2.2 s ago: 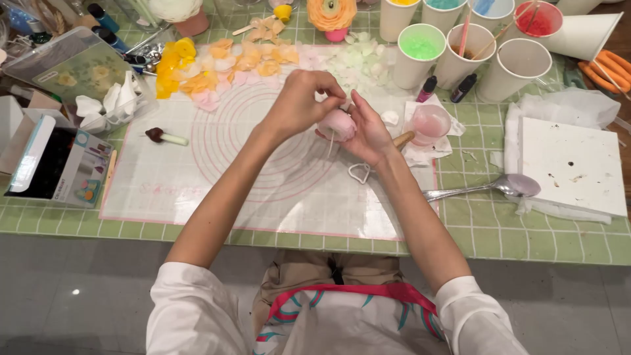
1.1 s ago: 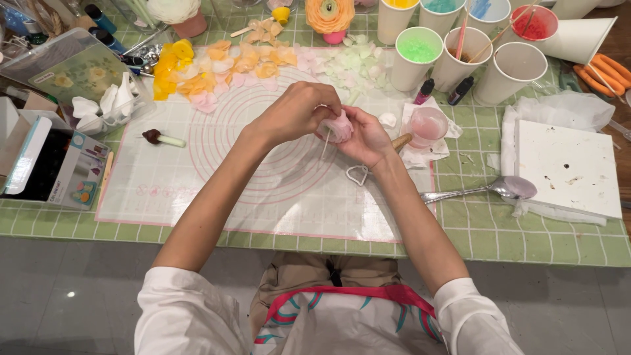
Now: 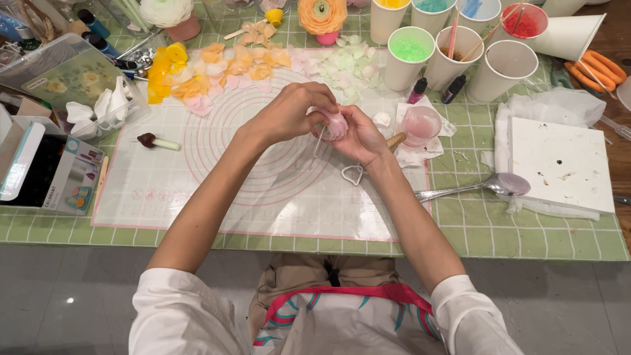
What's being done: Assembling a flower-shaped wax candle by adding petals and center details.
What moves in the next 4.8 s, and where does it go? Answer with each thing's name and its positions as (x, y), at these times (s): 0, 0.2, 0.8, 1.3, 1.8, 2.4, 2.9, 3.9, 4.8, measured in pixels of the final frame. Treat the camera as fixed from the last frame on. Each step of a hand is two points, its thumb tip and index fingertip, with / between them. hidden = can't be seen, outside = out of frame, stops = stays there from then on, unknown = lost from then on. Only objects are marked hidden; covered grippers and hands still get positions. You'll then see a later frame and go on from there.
pink wax flower candle: (333, 125) (334, 126) (335, 121) (336, 117) (337, 114) (339, 120) (341, 119) (351, 109) (340, 113)
left hand: (322, 121)/(335, 111) (323, 122)/(336, 110) (324, 114)/(338, 103) (330, 114)/(344, 98) (324, 94)/(341, 85) (339, 100)/(338, 95) (347, 103)/(345, 89) (358, 137)/(349, 74) (278, 79)/(269, 52)
right hand: (341, 106)/(324, 103) (341, 108)/(325, 104) (346, 102)/(328, 97) (348, 101)/(329, 93) (351, 97)/(333, 92) (353, 93)/(333, 91) (357, 93)/(339, 91) (365, 89)/(343, 87) (358, 92)/(327, 96)

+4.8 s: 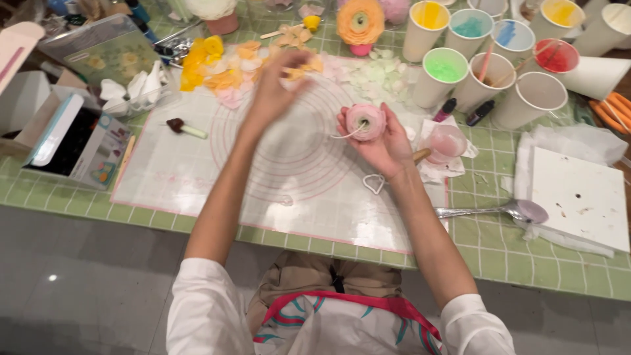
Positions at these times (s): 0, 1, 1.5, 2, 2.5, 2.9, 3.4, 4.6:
pink wax flower candle: (365, 122) (362, 123) (352, 127) (349, 127) (352, 126) (359, 137) (357, 133) (359, 132)
pale pink wax petal: hidden (230, 74) (352, 70) (380, 79) (409, 88) (432, 96) (375, 112) hidden
left hand: (311, 82)/(306, 56) (237, 77)/(232, 78) (350, 71)/(370, 52) (453, 134)/(477, 124) (459, 137)/(473, 129) (423, 101)/(439, 87) (370, 107)/(374, 103) (351, 121)/(372, 111)
right hand: (386, 104)/(355, 104) (381, 107)/(354, 104) (372, 111)/(347, 107) (371, 111)/(344, 108) (371, 111)/(347, 106) (372, 114)/(351, 108) (375, 109)/(343, 109) (369, 112)/(351, 107)

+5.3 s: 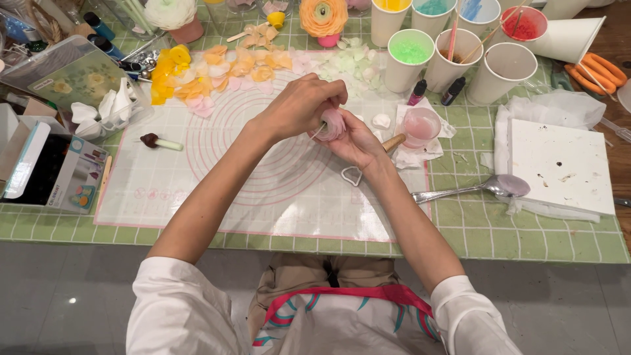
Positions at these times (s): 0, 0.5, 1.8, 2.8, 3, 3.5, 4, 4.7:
pink wax flower candle: (330, 124) (330, 116) (325, 113) (322, 107) stops
left hand: (324, 112)/(336, 102) (334, 112)/(340, 101) (325, 100)/(324, 94) (329, 115)/(331, 93) (332, 117)/(333, 85) (333, 116)/(332, 87) (332, 118)/(332, 82) (329, 115)/(335, 80)
right hand: (339, 107)/(322, 104) (346, 103)/(331, 99) (341, 99)/(334, 93) stops

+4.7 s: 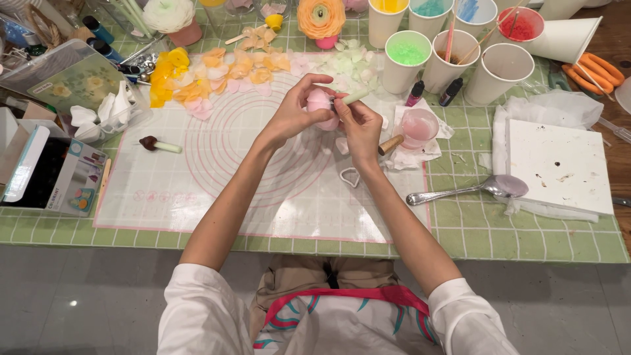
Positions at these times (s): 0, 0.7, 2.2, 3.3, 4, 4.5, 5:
pink wax flower candle: (321, 106) (322, 106) (331, 104) (344, 100) (339, 92) (342, 106) (339, 110)
left hand: (327, 117)/(333, 82) (330, 118)/(335, 83) (327, 100)/(326, 89) (335, 118)/(344, 68) (336, 120)/(337, 68) (336, 136)/(346, 85) (322, 100)/(328, 92)
right hand: (340, 101)/(335, 95) (341, 101)/(336, 94) (347, 100)/(348, 87) (345, 106)/(329, 99) (355, 102)/(335, 102) (365, 88)/(328, 92) (360, 89)/(326, 94)

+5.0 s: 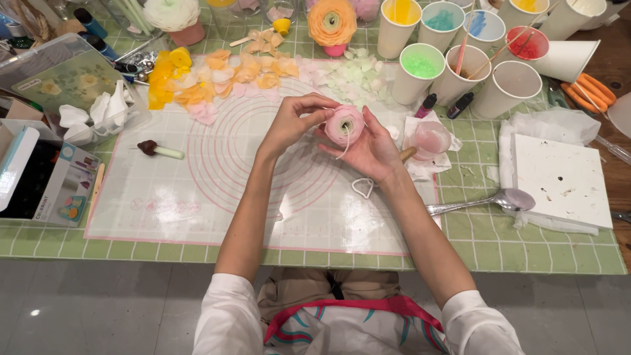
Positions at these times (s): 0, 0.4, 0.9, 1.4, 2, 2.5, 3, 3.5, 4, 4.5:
pink wax flower candle: (345, 125) (344, 131) (343, 128) (340, 126) (351, 108) (352, 123) (367, 111) (369, 117) (352, 128) (350, 130)
left hand: (328, 114)/(335, 107) (328, 115)/(336, 110) (331, 117)/(337, 108) (329, 113)/(335, 104) (343, 133)/(344, 84) (330, 141)/(348, 92) (362, 135)/(356, 90) (364, 140)/(359, 95) (339, 110)/(342, 103) (338, 115)/(347, 108)
right hand: (367, 106)/(332, 108) (364, 108)/(329, 114) (370, 103)/(329, 111) (364, 106)/(329, 110) (389, 105)/(339, 98) (376, 107)/(341, 104) (401, 104)/(369, 83) (401, 107)/(372, 91) (382, 104)/(339, 107) (378, 104)/(336, 110)

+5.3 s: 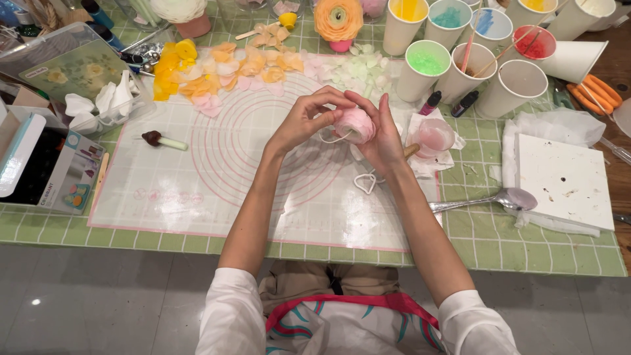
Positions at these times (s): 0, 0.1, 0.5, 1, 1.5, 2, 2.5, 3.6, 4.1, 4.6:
pink wax flower candle: (355, 125) (355, 126) (344, 125) (341, 129) (339, 132) (319, 121) (325, 132) (335, 134) stops
pale pink wax petal: hidden hidden hidden (230, 79) (235, 66) (423, 109) hidden (346, 120) hidden hidden
left hand: (342, 115)/(352, 106) (340, 116)/(351, 109) (227, 64)/(229, 56) (223, 78)/(224, 74) (235, 70)/(237, 70) (416, 102)/(426, 99) (418, 132)/(421, 130) (338, 120)/(340, 118) (324, 125)/(335, 123) (328, 126)/(333, 126)
right hand: (389, 96)/(346, 92) (389, 95)/(345, 92) (377, 95)/(338, 96) (372, 98)/(335, 100) (369, 100)/(330, 105) (357, 103)/(323, 107) (370, 104)/(319, 105) (361, 102)/(335, 95) (349, 113)/(337, 95) (345, 115)/(338, 97)

